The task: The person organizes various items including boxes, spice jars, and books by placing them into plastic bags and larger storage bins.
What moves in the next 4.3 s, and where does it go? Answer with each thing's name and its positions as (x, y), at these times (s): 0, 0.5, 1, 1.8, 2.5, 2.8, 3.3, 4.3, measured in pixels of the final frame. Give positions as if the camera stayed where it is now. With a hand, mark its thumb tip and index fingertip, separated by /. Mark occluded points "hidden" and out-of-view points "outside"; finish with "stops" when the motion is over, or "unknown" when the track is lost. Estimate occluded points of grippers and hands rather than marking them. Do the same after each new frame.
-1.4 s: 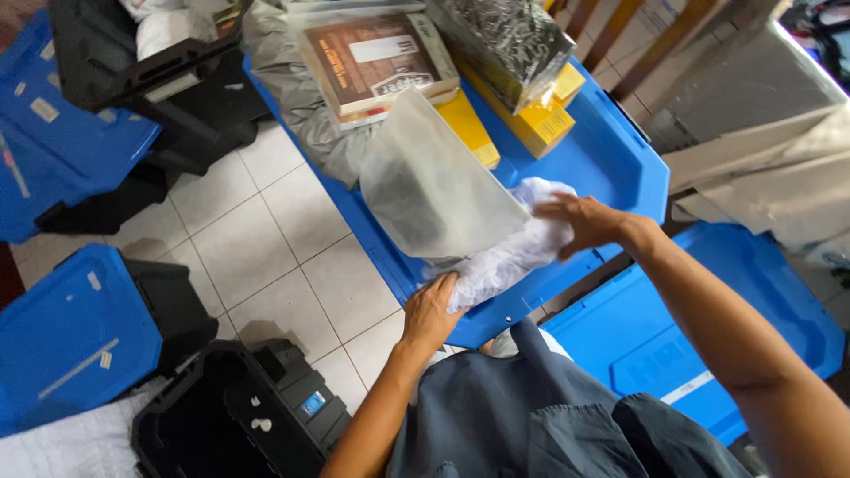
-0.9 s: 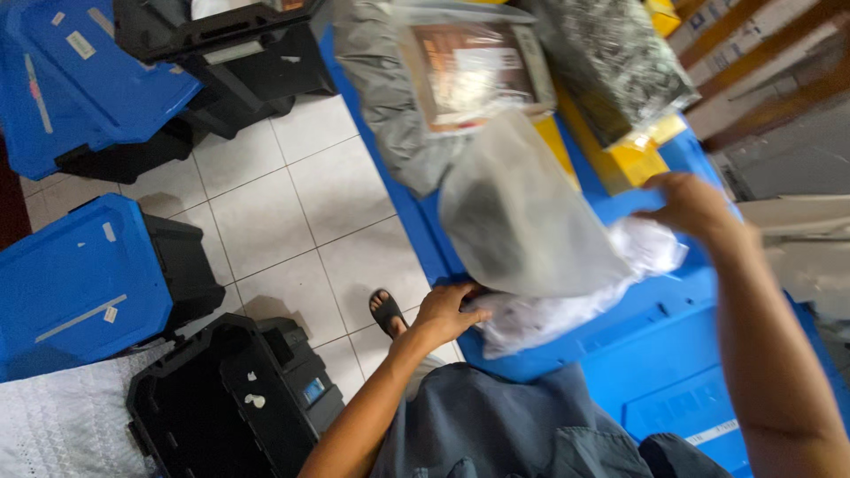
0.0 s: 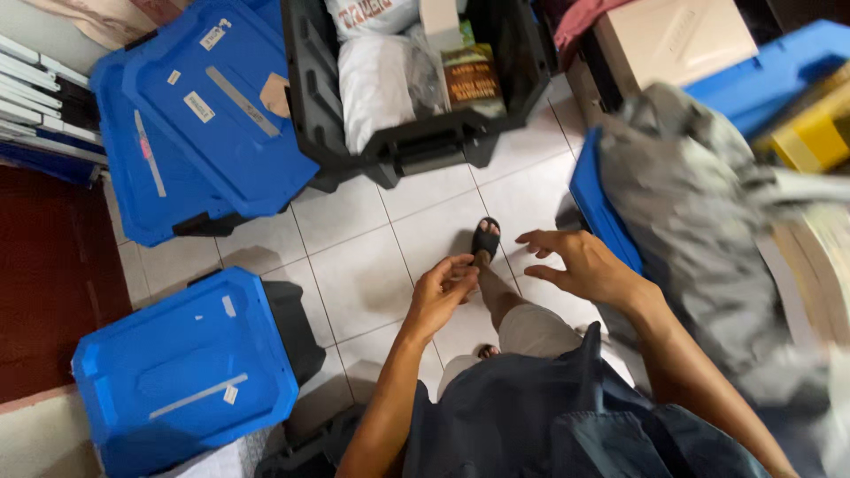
stack of Navigate Your Faith paperback books: (471, 80) (471, 80) (471, 80) (472, 78) outside outside (435, 4) (671, 264)
left hand: (474, 276)/(473, 260) (408, 121)/(411, 118) (419, 102)/(420, 106) (448, 92)/(442, 110) (395, 9)/(431, 10) outside outside (648, 217)/(670, 213)
right hand: (527, 272)/(520, 239) (484, 76)/(499, 63) (488, 114)/(495, 130) (492, 92)/(499, 112) (359, 22)/outside (356, 23)/outside (398, 103)/(393, 82) (638, 342)/(688, 322)

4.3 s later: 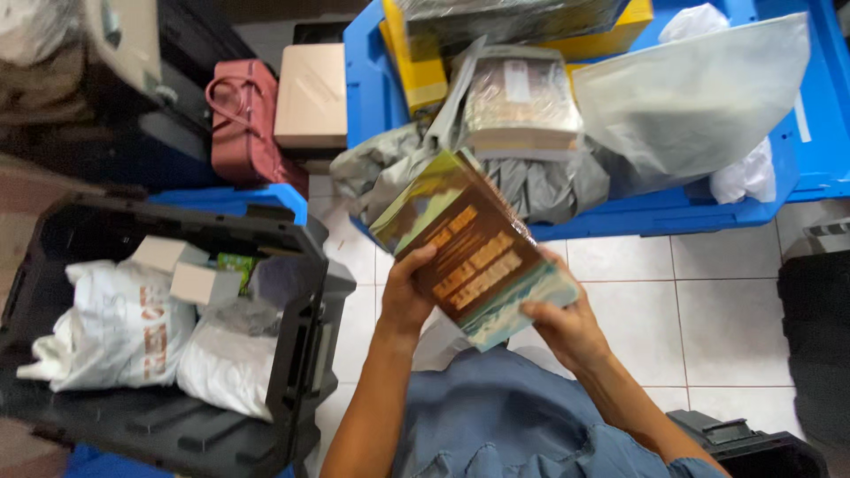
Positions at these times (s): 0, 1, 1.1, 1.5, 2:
stack of Navigate Your Faith paperback books: (473, 250) (525, 74) (536, 72) stops
left hand: (429, 249)/(436, 222) (492, 61)/(477, 55) (505, 60)/(486, 56) (511, 73)/(491, 85) (504, 81)/(496, 109)
right hand: (528, 304)/(526, 247) (586, 113)/(555, 125) (597, 107)/(565, 119) (593, 103)/(577, 113) (568, 98)/(565, 84)

